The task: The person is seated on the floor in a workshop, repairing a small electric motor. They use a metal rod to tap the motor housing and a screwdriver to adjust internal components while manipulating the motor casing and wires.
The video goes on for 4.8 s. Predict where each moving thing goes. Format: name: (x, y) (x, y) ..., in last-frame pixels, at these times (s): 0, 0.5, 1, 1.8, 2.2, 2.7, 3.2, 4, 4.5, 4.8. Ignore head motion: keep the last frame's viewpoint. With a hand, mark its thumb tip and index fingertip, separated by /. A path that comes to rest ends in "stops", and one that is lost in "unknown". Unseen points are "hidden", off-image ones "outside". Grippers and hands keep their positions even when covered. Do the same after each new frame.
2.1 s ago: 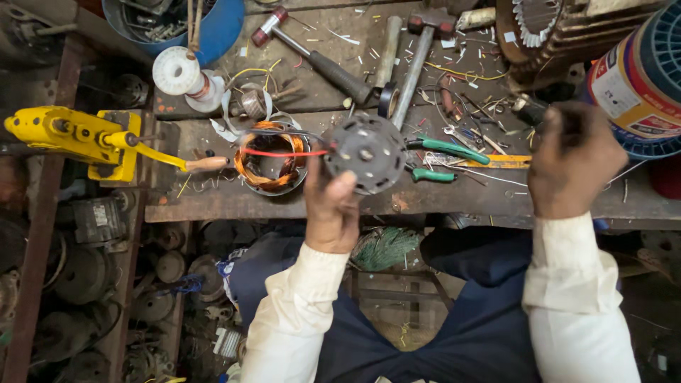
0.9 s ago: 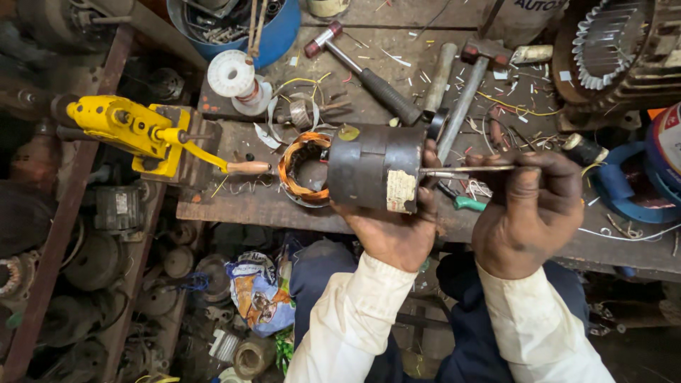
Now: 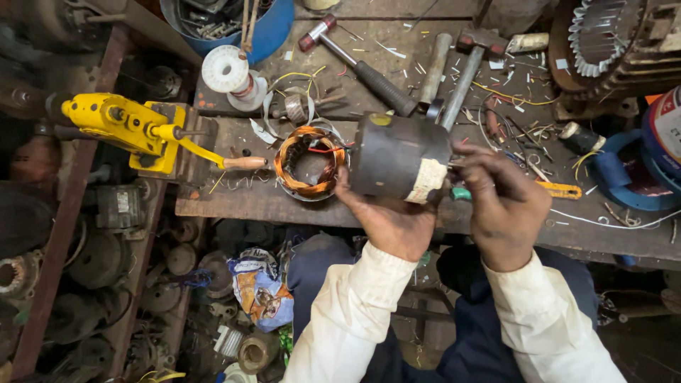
dark cylindrical electric motor: (400, 159) (413, 161) (411, 157) (456, 156) (463, 144) (430, 149) (406, 147) (497, 148) (518, 145) (493, 153)
long thin metal bolt: hidden hidden hidden hidden hidden hidden hidden (614, 92) (610, 110) (543, 111)
left hand: (338, 174)/(389, 141) (355, 173)/(406, 141) (352, 171)/(396, 141) (378, 149)/(366, 129) (480, 199)/(408, 93) (398, 148)/(398, 110) (415, 146)/(372, 110) (508, 186)/(479, 106) (522, 187)/(509, 103) (477, 202)/(479, 116)
right hand: (471, 166)/(464, 167) (480, 166)/(487, 164) (468, 178)/(477, 155) (429, 213)/(509, 143) (428, 197)/(515, 140) (468, 190)/(502, 124) (544, 160)/(567, 159) (593, 122)/(589, 102) (598, 132)/(617, 101) (544, 142)/(544, 118)

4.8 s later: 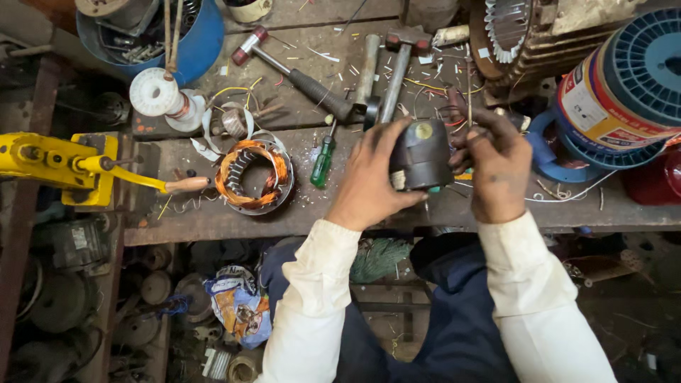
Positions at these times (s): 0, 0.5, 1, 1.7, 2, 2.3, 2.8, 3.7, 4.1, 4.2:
dark cylindrical electric motor: (421, 154) (405, 158) (409, 153) (409, 153) (409, 153) (413, 155) (405, 145) (318, 175) stops
long thin metal bolt: (469, 106) (420, 142) (437, 150) (447, 162) (462, 148) (480, 146) (516, 141) (436, 161) (426, 161) (411, 168)
left hand: (421, 201)/(407, 119) (378, 135)/(373, 94) (414, 152)/(416, 138) (441, 162)/(444, 166) (437, 153)/(428, 138) (412, 208)/(399, 108) (418, 155)/(379, 99) (337, 178)/(287, 128) stops
right hand: (475, 135)/(472, 113) (438, 153)/(429, 137) (454, 150)/(462, 139) (454, 171)/(453, 152) (480, 152)/(485, 141) (496, 159)/(506, 148) (533, 124)/(518, 111) (434, 164)/(479, 153) (437, 172)/(465, 164) (432, 182)/(446, 177)

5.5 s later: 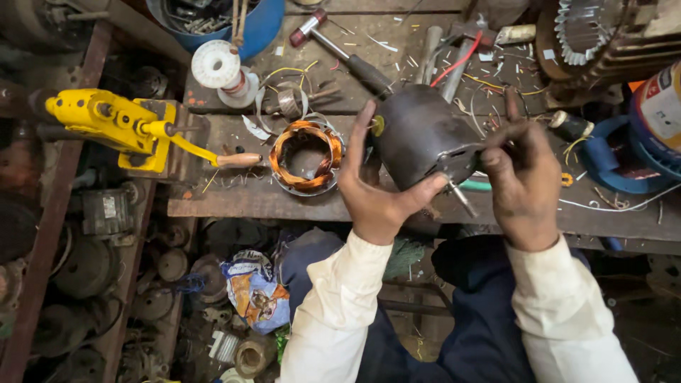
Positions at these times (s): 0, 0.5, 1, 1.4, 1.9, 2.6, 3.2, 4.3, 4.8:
dark cylindrical electric motor: (424, 138) (439, 154) (450, 140) (419, 139) (350, 143) (357, 143) (367, 147) (391, 161) (431, 182)
green-handled pliers: (475, 184) (475, 184) (475, 184) (475, 184) (475, 184) (475, 184) (490, 163) (541, 92) (488, 107)
left hand: (443, 182)/(371, 104) (421, 156)/(399, 105) (467, 187)/(450, 149) (424, 161)/(375, 102) (285, 144)/(292, 102) (291, 147)/(303, 110) (300, 146)/(325, 110) (353, 140)/(359, 118) (418, 155)/(419, 144)
right hand: (486, 150)/(489, 143) (460, 167)/(480, 111) (472, 145)/(496, 110) (443, 184)/(465, 136) (451, 127)/(462, 113) (365, 132)/(366, 104) (416, 167)/(417, 130) (471, 96)/(470, 77) (466, 198)/(464, 190)

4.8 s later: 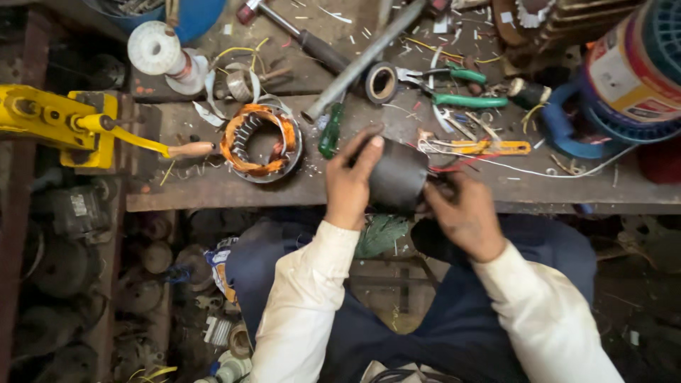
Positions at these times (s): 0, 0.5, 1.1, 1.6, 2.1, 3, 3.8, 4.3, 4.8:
dark cylindrical electric motor: (394, 174) (386, 177) (382, 168) (382, 168) (383, 168) (385, 168) (383, 171) (385, 178) (385, 169)
yellow utility knife: (490, 148) (490, 148) (490, 148) (490, 148) (490, 148) (490, 148) (490, 148) (478, 172) (489, 161)
left hand: (377, 150)/(379, 138) (363, 150)/(356, 140) (409, 196)/(348, 138) (414, 195)/(350, 135) (408, 199)/(350, 136) (408, 197)/(354, 137) (406, 200)/(355, 140) (405, 209)/(353, 150) (409, 200)/(352, 141)
right hand: (430, 189)/(429, 180) (415, 191)/(423, 182) (478, 138)/(479, 129) (484, 133)/(470, 123) (432, 175)/(432, 169) (420, 178)/(427, 174) (513, 129)/(511, 125) (506, 144)/(516, 142) (427, 179)/(429, 167)

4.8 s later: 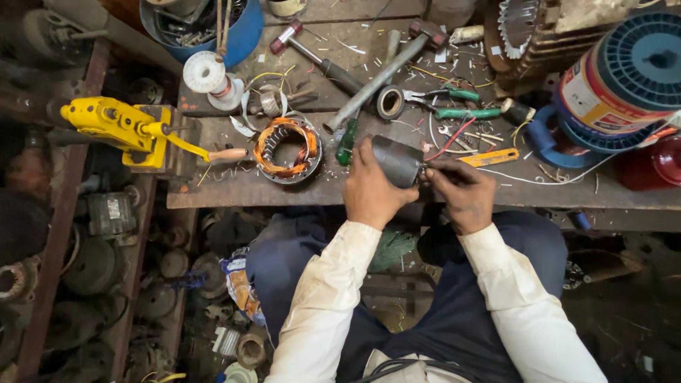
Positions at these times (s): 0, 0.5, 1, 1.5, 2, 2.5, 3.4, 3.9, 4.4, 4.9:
right hand: (432, 173)/(433, 163) (435, 159)/(437, 168) (430, 176)/(438, 170) (438, 160)/(431, 185) (435, 156)/(429, 177) (435, 162)/(430, 170) (432, 149)/(428, 148) (431, 148)/(427, 141) (425, 162)/(430, 156) (427, 139)/(427, 137)

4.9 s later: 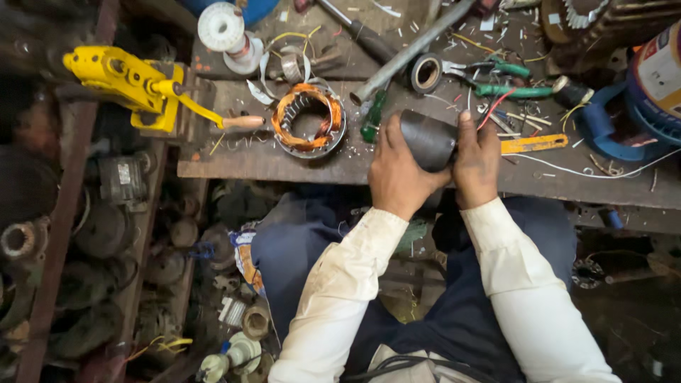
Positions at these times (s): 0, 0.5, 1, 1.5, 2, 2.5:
yellow utility knife: (531, 144) (531, 144) (531, 144) (531, 144) (528, 143) (500, 149)
left hand: (452, 170)/(395, 112) (450, 168)/(396, 108) (450, 171)/(398, 111) (453, 174)/(398, 110) (461, 182)/(392, 122) (446, 165)/(400, 112)
right hand: (466, 120)/(464, 118) (465, 132)/(463, 125) (467, 127)/(461, 121) (517, 125)/(500, 135) (568, 121)/(570, 112) (516, 129)/(519, 123)

